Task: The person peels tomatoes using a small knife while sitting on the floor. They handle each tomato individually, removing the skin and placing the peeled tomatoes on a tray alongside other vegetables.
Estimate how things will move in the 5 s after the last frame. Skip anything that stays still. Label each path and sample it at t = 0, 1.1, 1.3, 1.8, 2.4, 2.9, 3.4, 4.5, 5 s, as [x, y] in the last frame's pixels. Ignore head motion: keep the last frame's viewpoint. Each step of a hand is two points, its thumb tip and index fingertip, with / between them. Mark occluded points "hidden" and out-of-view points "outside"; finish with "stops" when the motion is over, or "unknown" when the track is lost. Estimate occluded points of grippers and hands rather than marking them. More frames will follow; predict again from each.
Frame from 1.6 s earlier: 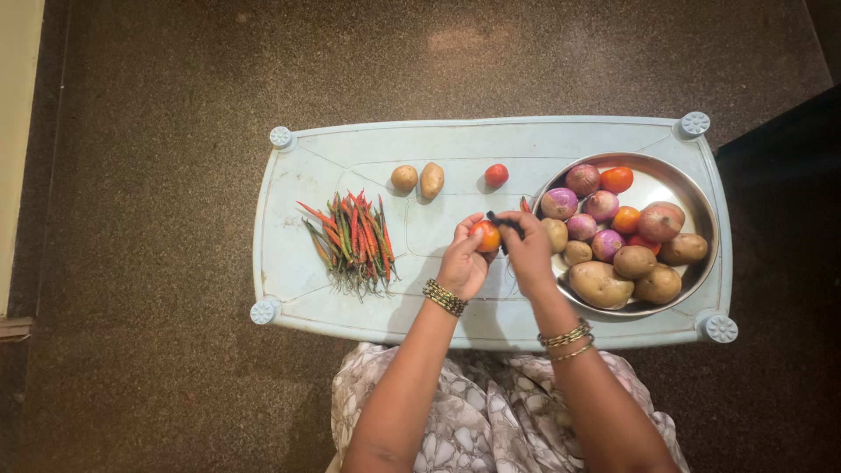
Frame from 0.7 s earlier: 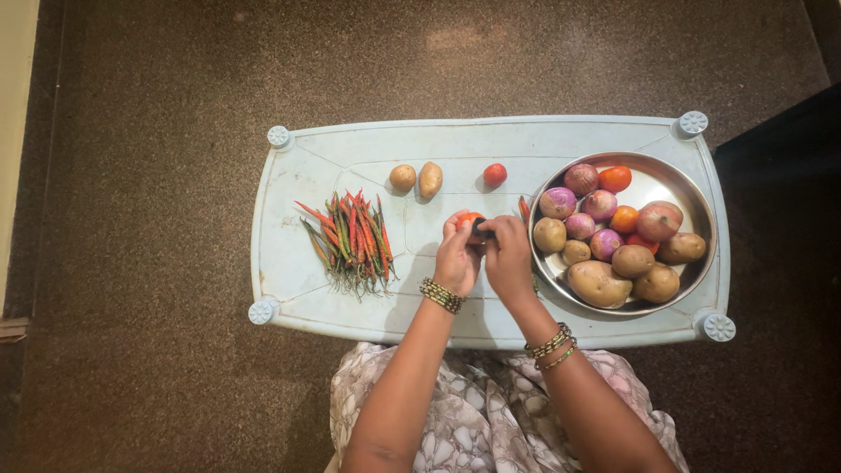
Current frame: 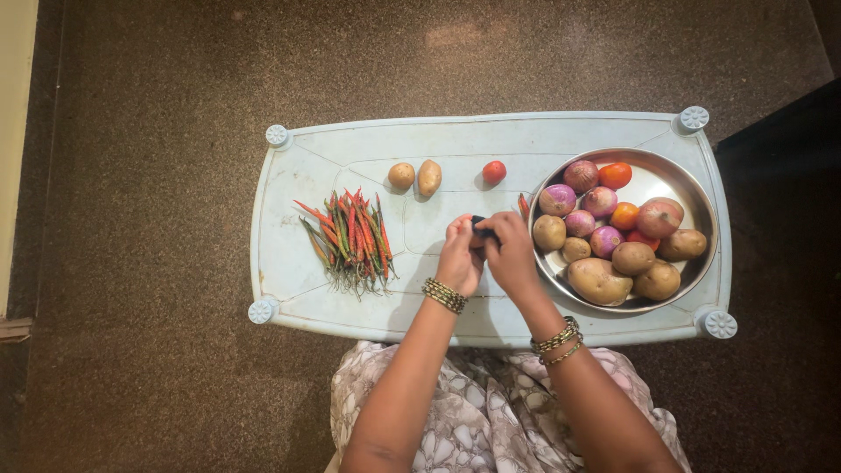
orange-red tomato: hidden [480, 235] [471, 230] [460, 226] [474, 233] [462, 225] [480, 233] [485, 235] [468, 223]
small black cloth: [481, 229] [493, 226] [477, 230] [475, 234] [483, 224] [463, 238] [491, 220] [500, 226] [470, 236]
left hand: [463, 221]/[471, 217] [469, 222]/[473, 218] [457, 218]/[468, 216] [443, 216]/[463, 213] [460, 218]/[470, 214] [449, 217]/[456, 209] [467, 220]/[476, 214] [474, 226]/[481, 217] [450, 216]/[461, 210]
right hand: [490, 237]/[483, 225] [498, 227]/[492, 218] [489, 240]/[479, 225] [481, 240]/[480, 230] [491, 230]/[486, 219] [467, 250]/[462, 236] [498, 223]/[491, 216] [501, 226]/[497, 216] [483, 245]/[473, 232]

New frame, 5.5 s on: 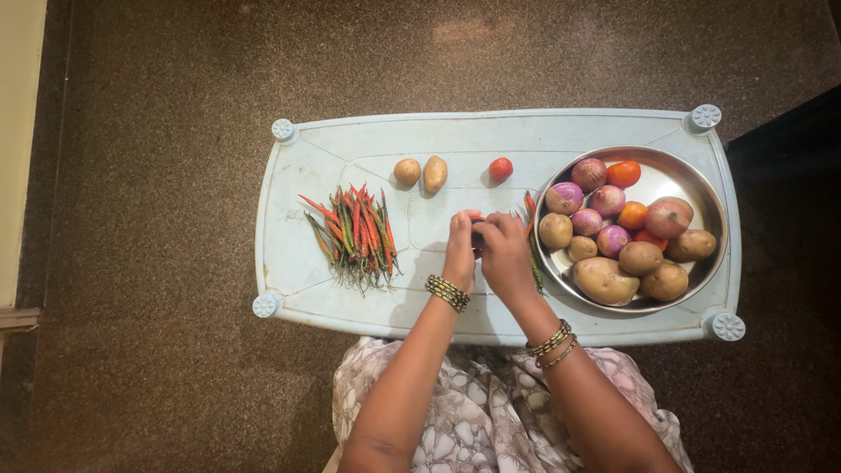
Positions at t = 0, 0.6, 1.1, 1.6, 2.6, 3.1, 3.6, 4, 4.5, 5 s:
orange-red tomato: [472, 225] [472, 226] [471, 221] [481, 232] [486, 235] [473, 233] [466, 222] [482, 234] [475, 231] [470, 223]
small black cloth: [477, 240] [484, 232] [474, 232] [498, 225] [501, 227] [476, 228] [473, 235] [487, 221] [480, 226] [472, 235]
left hand: [459, 215]/[478, 215] [458, 214]/[466, 212] [456, 214]/[464, 207] [483, 222]/[481, 217] [475, 221]/[484, 221] [459, 216]/[471, 216] [451, 207]/[465, 213] [468, 210]/[485, 214] [462, 217]/[475, 215] [453, 213]/[471, 217]
right hand: [485, 242]/[477, 228] [491, 233]/[490, 224] [486, 240]/[479, 228] [497, 226]/[494, 219] [504, 225]/[498, 217] [486, 238]/[478, 226] [484, 241]/[475, 232] [495, 228]/[485, 215] [488, 237]/[481, 223] [486, 245]/[473, 235]

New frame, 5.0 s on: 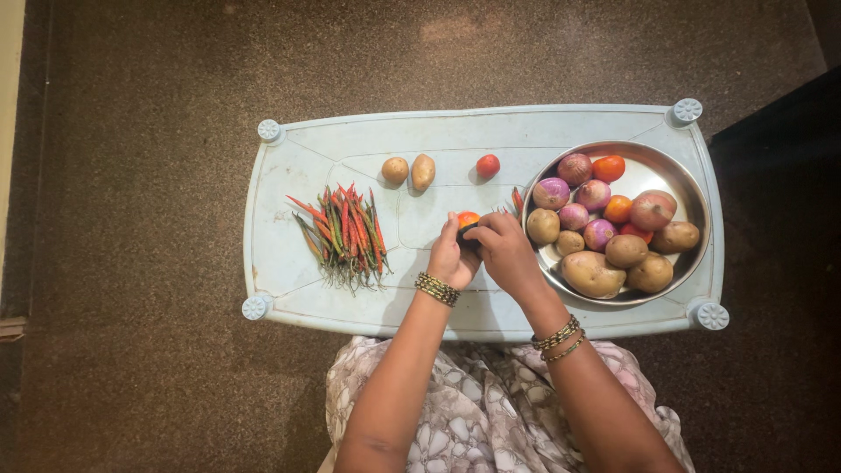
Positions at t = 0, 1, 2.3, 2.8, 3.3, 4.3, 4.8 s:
orange-red tomato: [467, 223] [478, 233] [463, 218] [474, 225] [476, 225] [481, 234] [470, 222]
small black cloth: [469, 235] [489, 224] [462, 234] [475, 233] [495, 227] [492, 218] [473, 232]
left hand: [450, 213]/[468, 217] [473, 226]/[481, 214] [443, 209]/[457, 202] [458, 212]/[478, 210] [464, 215]/[467, 209] [478, 221]/[480, 216] [454, 213]/[471, 213]
right hand: [483, 244]/[470, 235] [492, 228]/[486, 219] [476, 244]/[465, 236] [485, 234]/[476, 222] [496, 221]/[492, 218] [497, 221]/[491, 214] [483, 241]/[473, 229]

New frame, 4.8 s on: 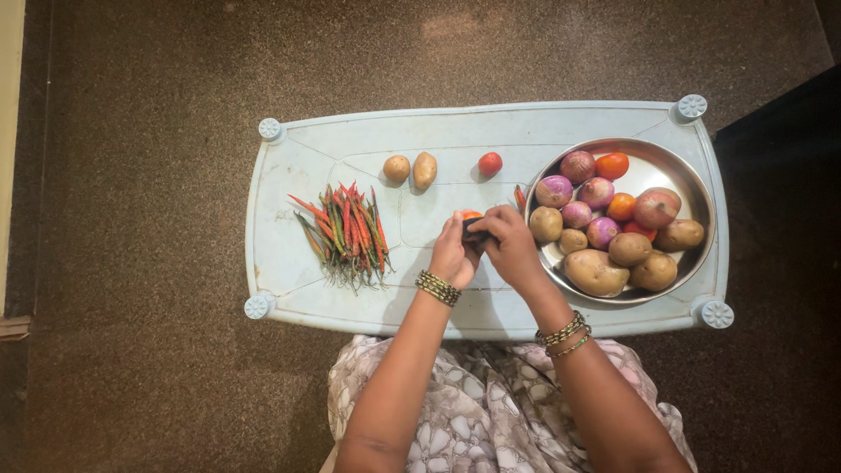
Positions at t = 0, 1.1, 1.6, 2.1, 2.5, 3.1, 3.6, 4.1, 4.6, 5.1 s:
orange-red tomato: [470, 221] [481, 232] [463, 222] [486, 235] [477, 236] [463, 224] [483, 232] [469, 222] [465, 223] [484, 234]
small black cloth: [473, 231] [491, 223] [470, 243] [498, 219] [484, 224] [466, 245] [493, 218] [468, 236] [479, 238] [496, 226]
left hand: [454, 212]/[471, 212] [469, 214]/[477, 214] [445, 208]/[460, 210] [482, 222]/[482, 215] [461, 216]/[473, 216] [441, 213]/[459, 213] [473, 222]/[474, 216] [448, 213]/[466, 215] [444, 211]/[462, 212] [468, 223]/[473, 215]
right hand: [484, 240]/[473, 227] [491, 223]/[487, 215] [483, 244]/[471, 240] [500, 220]/[496, 214] [486, 231]/[482, 220] [476, 247]/[467, 242] [496, 220]/[491, 214] [485, 245]/[470, 236] [486, 239]/[482, 230] [496, 224]/[492, 216]

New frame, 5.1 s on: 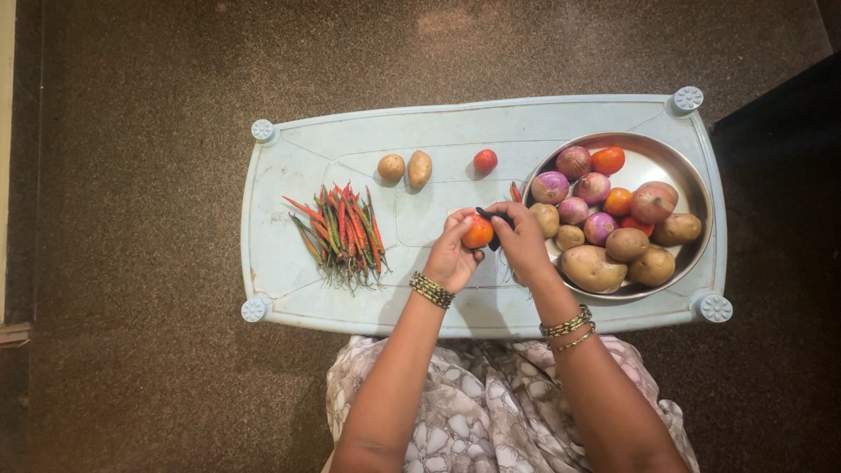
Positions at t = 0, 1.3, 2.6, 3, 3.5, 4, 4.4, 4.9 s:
orange-red tomato: [477, 233] [413, 143] [439, 164] stops
red oval tomato: [607, 160] [607, 160] [508, 147] [443, 248] [483, 227] [478, 236] [465, 226] [475, 230]
small black cloth: [493, 223] [614, 204] [602, 199] [498, 217] [487, 236] [489, 222] [487, 232] [495, 229]
left hand: [464, 221]/[469, 213] [416, 157]/[417, 124] [521, 144]/[504, 126] [431, 240]/[441, 233] [469, 214]/[478, 212] [462, 216]/[483, 217] [449, 214]/[459, 208] [464, 217]/[473, 210]
right hand: [492, 220]/[488, 213] [629, 200]/[644, 182] [614, 198]/[628, 185] [497, 213]/[498, 199] [493, 246]/[489, 234] [493, 225]/[487, 220] [485, 226]/[485, 221] [495, 224]/[491, 218]

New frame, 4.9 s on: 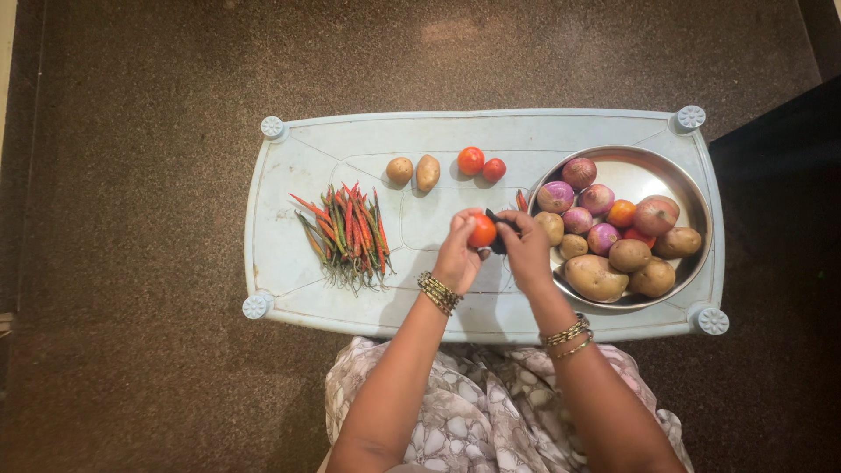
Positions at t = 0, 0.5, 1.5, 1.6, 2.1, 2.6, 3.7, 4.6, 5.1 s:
red oval tomato: [480, 231] [473, 221] [473, 226] [473, 224] [480, 225] [469, 218] [464, 218] [466, 217] [476, 230]
small black cloth: [498, 231] [478, 228] [483, 228] [488, 228] [498, 229] [473, 226] [464, 229] [471, 226] [483, 218]
left hand: [468, 218]/[477, 212] [461, 213]/[470, 206] [464, 211]/[474, 206] [466, 214]/[471, 207] [475, 220]/[480, 205] [447, 209]/[467, 206] [440, 206]/[460, 203] [452, 210]/[460, 203] [459, 212]/[475, 209]
right hand: [498, 226]/[494, 221] [485, 234]/[481, 224] [487, 226]/[482, 217] [492, 224]/[489, 216] [502, 219]/[497, 212] [473, 243]/[465, 233] [469, 243]/[463, 231] [481, 237]/[473, 224] [490, 223]/[485, 214]

